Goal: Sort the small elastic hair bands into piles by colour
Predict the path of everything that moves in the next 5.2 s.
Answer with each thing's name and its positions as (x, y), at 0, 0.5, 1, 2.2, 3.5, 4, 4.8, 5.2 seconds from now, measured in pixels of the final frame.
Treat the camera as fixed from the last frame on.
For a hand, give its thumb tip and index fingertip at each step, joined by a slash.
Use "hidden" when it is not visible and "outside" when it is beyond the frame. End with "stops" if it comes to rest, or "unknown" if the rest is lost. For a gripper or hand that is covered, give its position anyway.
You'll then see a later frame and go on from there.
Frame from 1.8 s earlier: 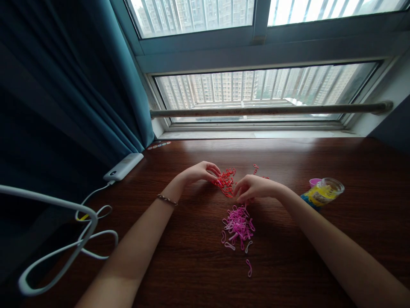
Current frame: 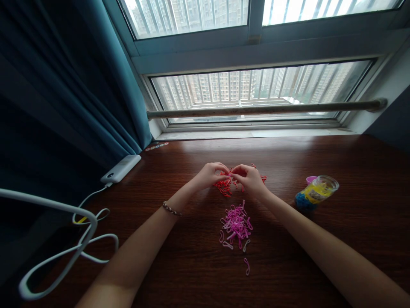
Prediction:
clear plastic jar: (317, 192) (317, 192) (317, 192) (317, 192) (317, 192) (317, 192) (316, 202) (324, 204)
pile of red hair bands: (224, 182) (227, 180) (228, 181) (234, 178) stops
small bunch of red hair bands: (263, 180) (248, 184) (245, 182) (239, 176) hidden hidden hidden hidden
pile of pink hair bands: (236, 224) (236, 224) (236, 224) (236, 224) (234, 228) (243, 241) stops
left hand: (229, 178)/(231, 175) (224, 201)/(229, 195) (227, 176)/(226, 176) (227, 178)/(231, 171) (228, 228)/(227, 216) (232, 244)/(232, 222) (250, 219)/(253, 211) (245, 245)/(243, 226)
right hand: (231, 174)/(231, 175) (249, 173)/(255, 168) (244, 171)/(241, 170) (243, 174)/(238, 170) (245, 236)/(236, 220) (319, 245)/(311, 248) (311, 216)/(312, 195) (302, 262)/(295, 247)

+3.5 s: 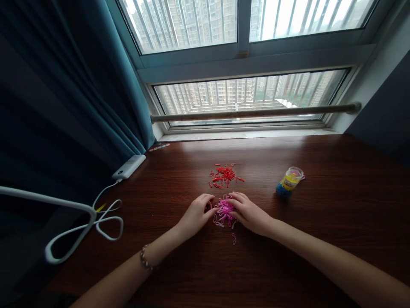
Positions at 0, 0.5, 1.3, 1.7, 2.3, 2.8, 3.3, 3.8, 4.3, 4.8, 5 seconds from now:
pile of pink hair bands: (224, 211) (231, 220) (231, 220) (231, 219) (231, 217) (231, 216) (233, 215) stops
small bunch of pink hair bands: hidden hidden hidden hidden hidden hidden (244, 210) (251, 189) (250, 187) (254, 186) (280, 168)
left hand: (218, 209)/(218, 201) (220, 219)/(221, 205) (236, 202)/(239, 197) (230, 220)/(230, 208) (231, 210)/(235, 209) (233, 214)/(234, 206) (237, 211)/(238, 201) (252, 187)/(255, 188) (248, 186)/(247, 184) stops
right hand: (231, 214)/(225, 203) (284, 218)/(279, 221) (281, 198)/(284, 182) (269, 228)/(264, 217) (241, 217)/(241, 217) (241, 214)/(239, 215) (249, 210)/(248, 210) (255, 189)/(252, 191) (251, 187)/(247, 185) (262, 182)/(260, 183) (287, 167)/(284, 166)

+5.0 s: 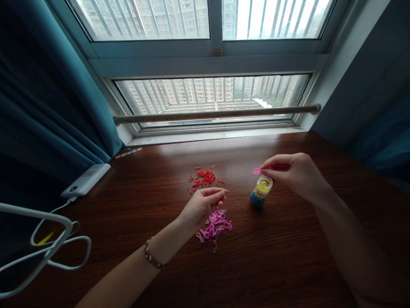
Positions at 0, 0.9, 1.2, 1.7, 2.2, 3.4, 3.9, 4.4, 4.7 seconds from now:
small bunch of pink hair bands: (257, 171) (263, 180) (264, 178) (266, 184) stops
left hand: (225, 194)/(227, 192) (224, 205)/(225, 208) (224, 205)/(225, 208) (223, 204)/(224, 207) (250, 189)/(249, 185) (214, 225)/(213, 211) (219, 219)/(219, 219) (217, 216)/(217, 217) (215, 209)/(215, 210)
right hand: (262, 173)/(260, 171) (267, 179)/(263, 182) (267, 179)/(263, 179) (275, 171)/(270, 172) (292, 197)/(290, 198) (222, 233)/(221, 214) (222, 218)/(220, 216) (221, 218)/(221, 222) (223, 217)/(222, 219)

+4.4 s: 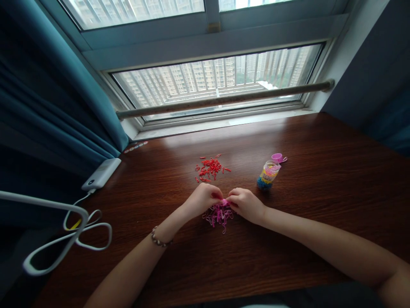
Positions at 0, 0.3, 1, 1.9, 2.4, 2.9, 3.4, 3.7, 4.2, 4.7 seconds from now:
small bunch of pink hair bands: (224, 202) (226, 200) (229, 193) (228, 194) (226, 196) (226, 194) (228, 191) (229, 189) (230, 190) (250, 168)
left hand: (223, 201)/(224, 202) (221, 194)/(222, 196) (233, 194)/(237, 193) (228, 192)/(231, 193) (229, 195)/(232, 193) (229, 191)/(235, 192) (229, 194)/(234, 193) (228, 190)/(231, 188) (230, 193)/(231, 189) (248, 170)/(249, 167)
right hand: (228, 203)/(228, 206) (230, 201)/(229, 204) (231, 195)/(228, 196) (233, 192)/(224, 187) (231, 196)/(227, 196) (234, 195)/(223, 192) (231, 192)/(228, 190) (231, 192)/(229, 191) (232, 192)/(230, 191) (274, 187)/(274, 182)

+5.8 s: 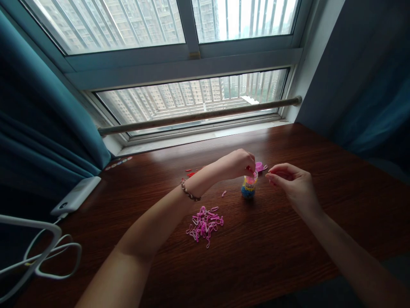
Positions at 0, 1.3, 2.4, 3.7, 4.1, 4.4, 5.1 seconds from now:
pile of pink hair bands: (205, 224) (205, 224) (205, 224) (195, 224) (191, 226) (193, 230) (193, 230)
left hand: (255, 175)/(254, 177) (198, 210)/(201, 212) (198, 211)/(198, 208) (194, 220)/(196, 216) (196, 214)/(197, 214) (197, 214)/(197, 214) (202, 219)/(207, 214)
right hand: (268, 175)/(270, 172) (253, 175)/(246, 169) (222, 203)/(218, 205) (204, 214)/(205, 211) (201, 217)/(201, 215) (200, 214)/(201, 215) (200, 209)/(202, 207)

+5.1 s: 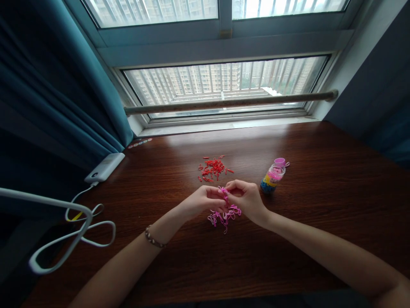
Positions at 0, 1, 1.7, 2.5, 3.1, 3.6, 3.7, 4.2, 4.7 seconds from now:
pile of pink hair bands: (224, 216) (224, 216) (224, 216) (224, 216) (224, 216) (224, 216) (224, 215) (221, 216) (213, 215)
small bunch of pink hair bands: (224, 193) (234, 185) (276, 169) stops
left hand: (227, 205)/(230, 201) (227, 206)/(227, 206) (227, 206)/(226, 207) (226, 207)/(226, 209) (227, 207)/(227, 208) (222, 201)/(222, 203) (220, 202)/(219, 203) (219, 205)/(220, 206) (211, 224)/(213, 218)
right hand: (224, 195)/(226, 193) (236, 188)/(237, 187) (281, 165)/(276, 170) (281, 165)/(279, 168) (277, 167)/(275, 169) (279, 167)/(276, 169) (280, 166)/(278, 169) (235, 211)/(235, 215) (214, 228)/(219, 214)

